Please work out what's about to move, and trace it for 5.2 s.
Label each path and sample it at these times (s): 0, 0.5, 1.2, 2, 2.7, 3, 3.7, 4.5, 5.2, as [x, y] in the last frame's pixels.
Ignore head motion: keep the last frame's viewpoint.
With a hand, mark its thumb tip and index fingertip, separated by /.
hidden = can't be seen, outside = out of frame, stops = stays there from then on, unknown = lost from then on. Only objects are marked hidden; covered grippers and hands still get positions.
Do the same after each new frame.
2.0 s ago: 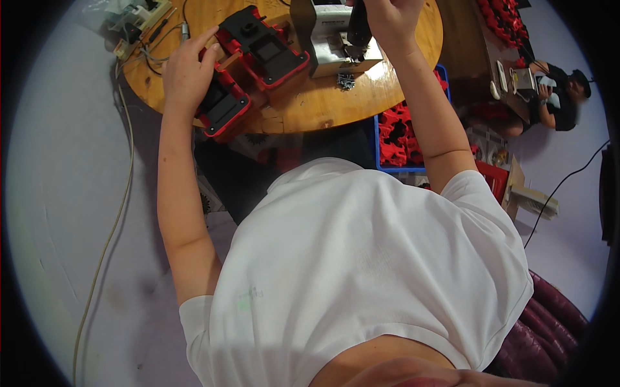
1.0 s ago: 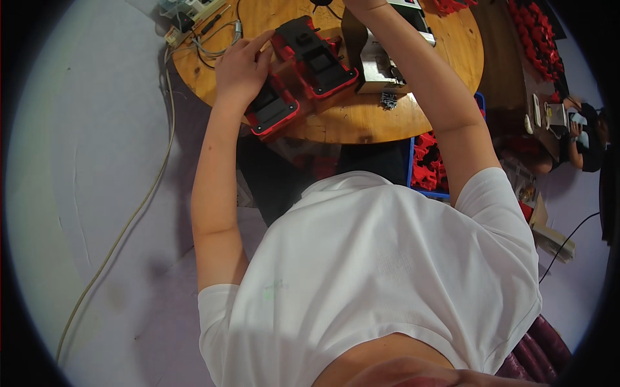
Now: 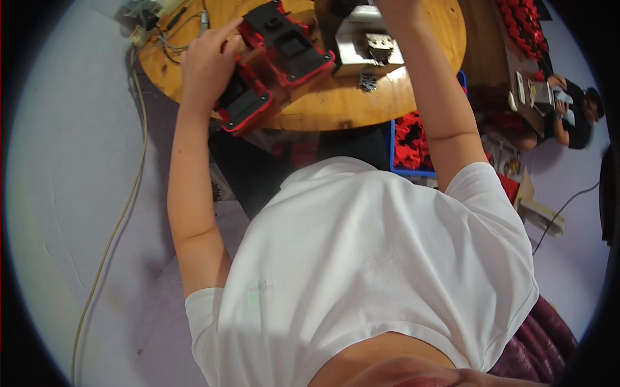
black electric screwdriver: [345, 6] [390, 34] [229, 10] [374, 8] [421, 26] [381, 20] [228, 7] [233, 14] [392, 33]
left hand: [238, 37]/[241, 20] [233, 41]/[234, 22] [240, 40]/[226, 28] [240, 43]/[236, 22] [240, 43]/[235, 23] [236, 42]/[220, 23] [248, 40]/[224, 23] [243, 42]/[231, 20] [235, 47]/[207, 23]
right hand: outside outside outside outside [428, 18]/outside outside outside outside outside

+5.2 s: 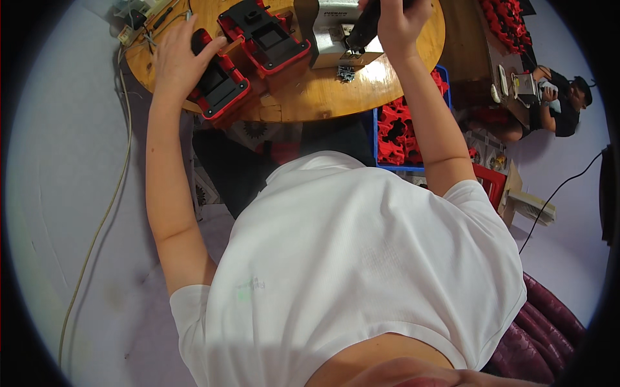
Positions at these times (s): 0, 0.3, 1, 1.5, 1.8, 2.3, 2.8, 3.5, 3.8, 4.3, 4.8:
black electric screwdriver: [370, 19] [376, 17] [461, 20] [395, 15] outside [187, 7] [179, 18] [377, 21] [360, 14] [145, 36] [133, 46]
left hand: [219, 39]/[194, 16] [214, 47]/[188, 34] [334, 73]/[333, 55] [243, 27]/[234, 5] [215, 52]/[175, 45] [221, 50]/[179, 45] [222, 49]/[180, 45] [215, 48]/[176, 45] [213, 52]/[176, 46] [218, 59]/[185, 51] [221, 60]/[188, 52]
right hand: outside outside [515, 35]/outside outside outside outside outside outside outside outside [108, 12]/outside

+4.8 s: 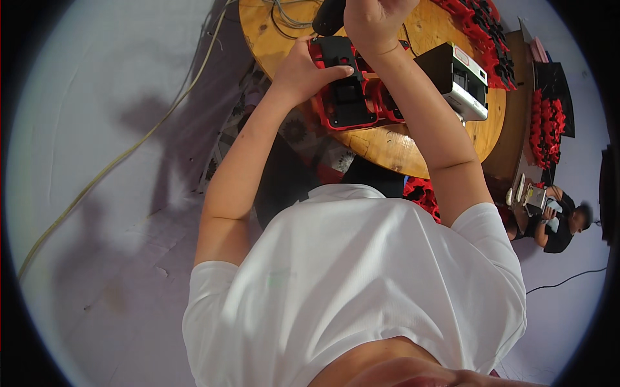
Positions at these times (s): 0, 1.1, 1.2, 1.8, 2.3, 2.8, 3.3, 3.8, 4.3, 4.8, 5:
black electric screwdriver: [331, 14] [498, 112] [497, 112] [405, 96] [417, 82] hidden hidden hidden [388, 100] [437, 112] [496, 130]
red and black plastic toy truck cab: [389, 97] [397, 74] [402, 71] [346, 111] [537, 155] hidden hidden hidden hidden hidden hidden
red and black plastic toy truck cab: [343, 85] [343, 85] [343, 85] [311, 138] [572, 68] hidden hidden hidden hidden hidden hidden
red and black plastic toy truck cab: hidden hidden hidden hidden hidden [516, 95] [501, 77] [505, 84] [540, 99] outside [451, 55]
red and black plastic toy truck cab: hidden hidden hidden hidden hidden hidden hidden [489, 59] [508, 72] [323, 8] [344, 12]
left hand: [350, 75]/[313, 42] [407, 48]/[374, 20] [407, 40]/[373, 14] [387, 94]/[359, 100] [527, 126]/[505, 124] [495, 145]/[491, 127] [505, 88]/[503, 71] [495, 90]/[501, 78] [520, 92]/[529, 80] [394, 6]/outside [396, 57]/[392, 24]
right hand: outside [558, 88]/[533, 72] [556, 89]/[531, 73] [397, 89]/[400, 79] [415, 80]/[413, 73] [367, 86]/[365, 66] [363, 118]/[365, 83] [377, 122]/[375, 84] [388, 115]/[384, 92] [427, 115]/[431, 97] [510, 115]/[497, 110]

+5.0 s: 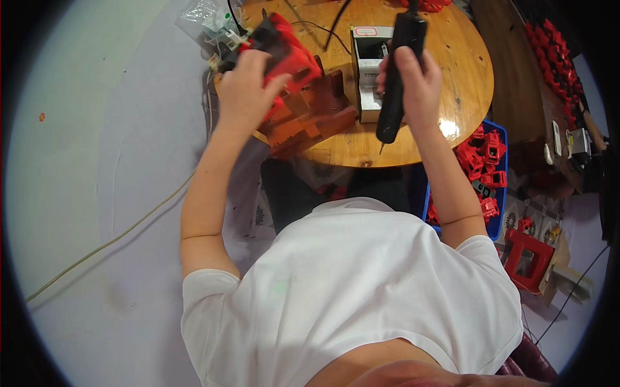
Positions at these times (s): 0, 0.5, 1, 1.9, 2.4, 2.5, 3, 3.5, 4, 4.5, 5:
black electric screwdriver: [400, 73] [439, 73] [406, 71] [394, 73] [400, 86] [397, 88] [387, 96] [394, 95] [396, 91] [369, 88] [344, 83]
red and black plastic toy truck cab: [286, 53] [316, 92] stops
red and black plastic toy truck cab: [247, 68] [257, 91] [278, 123] stops
left hand: [286, 77]/[267, 58] [308, 123]/[297, 84] [323, 115]/[303, 86] [338, 78]/[322, 49] [294, 82]/[282, 69] [296, 78]/[280, 67] [302, 77]/[283, 60] [302, 78]/[284, 60] [302, 77]/[283, 61] [302, 75]/[289, 57] [305, 77]/[289, 59]
right hand: [397, 46]/[392, 53] [445, 49]/[432, 48] [424, 29]/[414, 30] [409, 35]/[411, 26] [416, 51]/[424, 35] [415, 55]/[424, 36] [399, 62]/[412, 41] [418, 55]/[424, 38] [419, 56]/[423, 43] [402, 10]/[394, 13] [371, 24]/[370, 14]

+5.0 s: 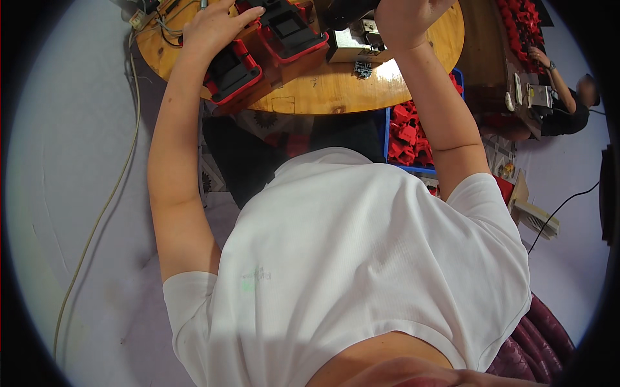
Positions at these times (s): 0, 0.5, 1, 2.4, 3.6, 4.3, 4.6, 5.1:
black electric screwdriver: [351, 10] [332, 13] [341, 9] [396, 27] [397, 21] [307, 37] [245, 52] [229, 62]
left hand: [256, 13]/outside [257, 16]/outside [259, 15]/outside [229, 18]/[209, 10] [231, 15]/[214, 10] [226, 17]/[211, 12] [228, 15]/[217, 10] [219, 28]/[205, 21]
right hand: outside outside outside outside outside outside outside [196, 6]/outside

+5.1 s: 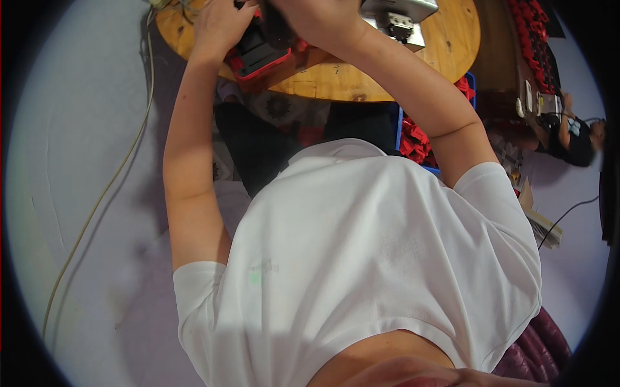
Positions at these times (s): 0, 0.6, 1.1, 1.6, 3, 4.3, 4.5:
black electric screwdriver: [277, 23] [420, 20] [262, 24] [229, 39] outside outside [431, 9]
left hand: [245, 9]/[231, 2] outside outside outside outside stops

